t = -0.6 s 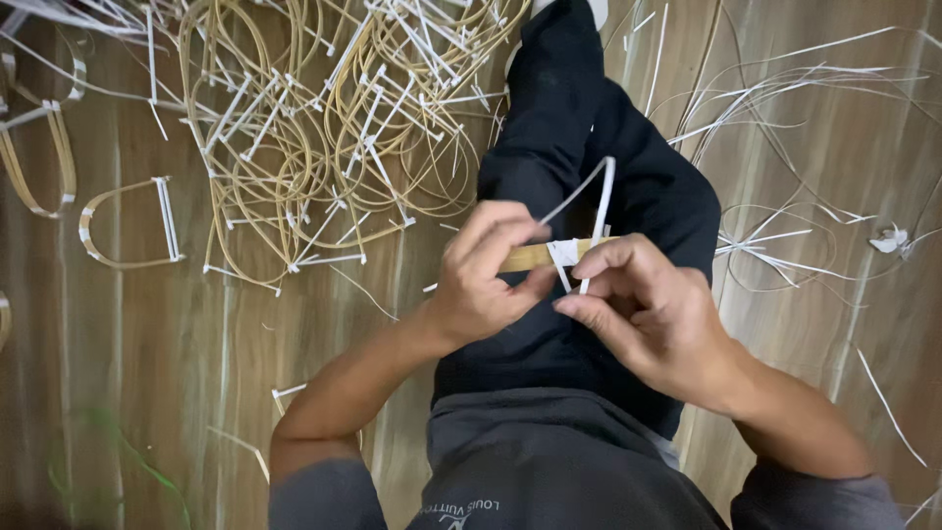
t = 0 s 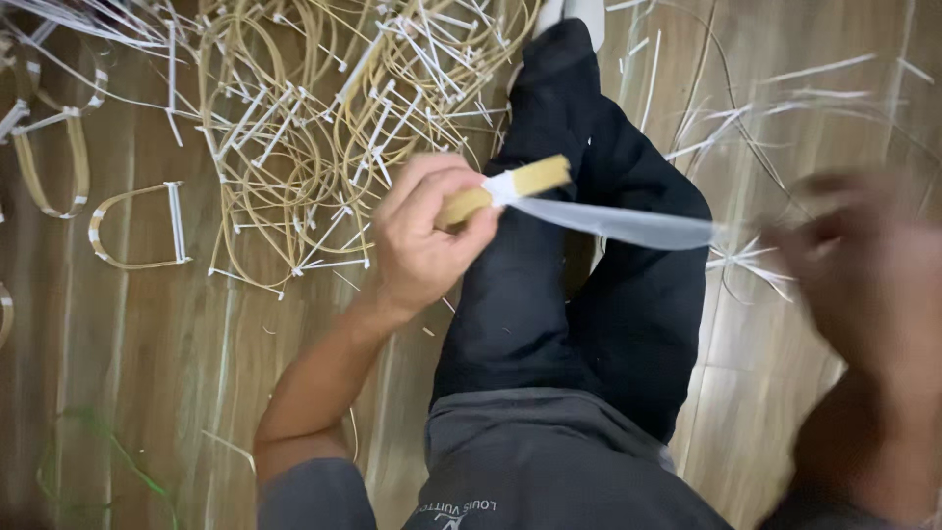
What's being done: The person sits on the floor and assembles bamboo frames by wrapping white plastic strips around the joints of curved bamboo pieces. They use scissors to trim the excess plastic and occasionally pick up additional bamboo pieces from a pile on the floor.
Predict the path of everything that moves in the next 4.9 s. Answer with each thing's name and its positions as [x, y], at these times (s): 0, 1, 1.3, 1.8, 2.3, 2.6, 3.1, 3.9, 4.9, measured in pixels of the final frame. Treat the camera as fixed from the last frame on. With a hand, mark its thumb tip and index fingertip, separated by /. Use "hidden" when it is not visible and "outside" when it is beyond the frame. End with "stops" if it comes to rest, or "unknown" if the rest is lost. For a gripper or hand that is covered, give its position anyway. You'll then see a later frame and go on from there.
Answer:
curved bamboo frame with white binding: [503, 190] [335, 168] [493, 221] [585, 257] [576, 254] [566, 268] [566, 270] [553, 260] [561, 257]
long white plastic strip: [626, 225] [519, 191] [579, 184] [701, 306] [813, 408] [846, 369] [840, 359] [872, 339] [707, 438]
left hand: [486, 205]/[469, 181] [325, 180]/[304, 170] [467, 235]/[459, 213] [577, 261]/[577, 237] [572, 258]/[567, 234] [579, 275]/[574, 249] [566, 276]/[563, 248] [554, 268]/[550, 243] [539, 265]/[539, 242]
right hand: [762, 234]/[791, 213] [753, 205]/[761, 179] [809, 111]/[841, 94] [688, 204]/[729, 147] [635, 232]/[660, 171] [587, 235]/[597, 197] [614, 256]/[638, 238] [605, 260]/[627, 234] [574, 293]/[598, 291]

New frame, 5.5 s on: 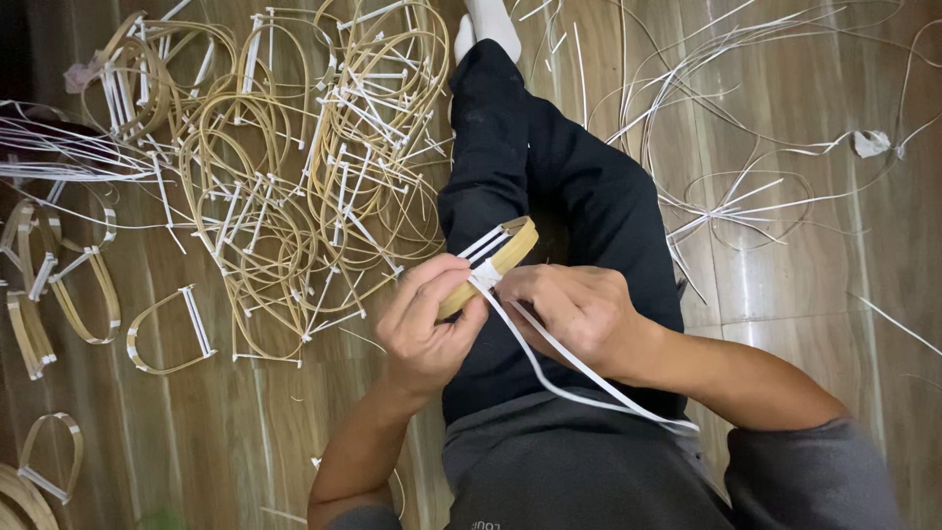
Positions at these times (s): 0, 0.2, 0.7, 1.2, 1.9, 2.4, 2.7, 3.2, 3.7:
curved bamboo frame with white binding: [487, 271] [490, 272] [492, 274] [494, 276] [501, 283] [495, 284] [481, 298] [488, 302] [497, 296]
long white plastic strip: [677, 425] [683, 438] [696, 459] [671, 433] [658, 400] [652, 449] [679, 399] [533, 392] [515, 206]
left hand: [474, 283]/[462, 266] [479, 287]/[466, 271] [480, 288]/[466, 267] [483, 291]/[471, 271] [496, 298]/[488, 279] [490, 298]/[481, 278] [493, 301]/[486, 282] [499, 305]/[488, 285] [488, 312]/[476, 291]
right hand: [502, 303]/[510, 292] [505, 300]/[510, 290] [509, 311]/[513, 300] [508, 310]/[524, 309] [511, 305]/[521, 294] [511, 312]/[525, 307] [517, 305]/[517, 278] [518, 286]/[512, 271] [729, 115]/[734, 97]

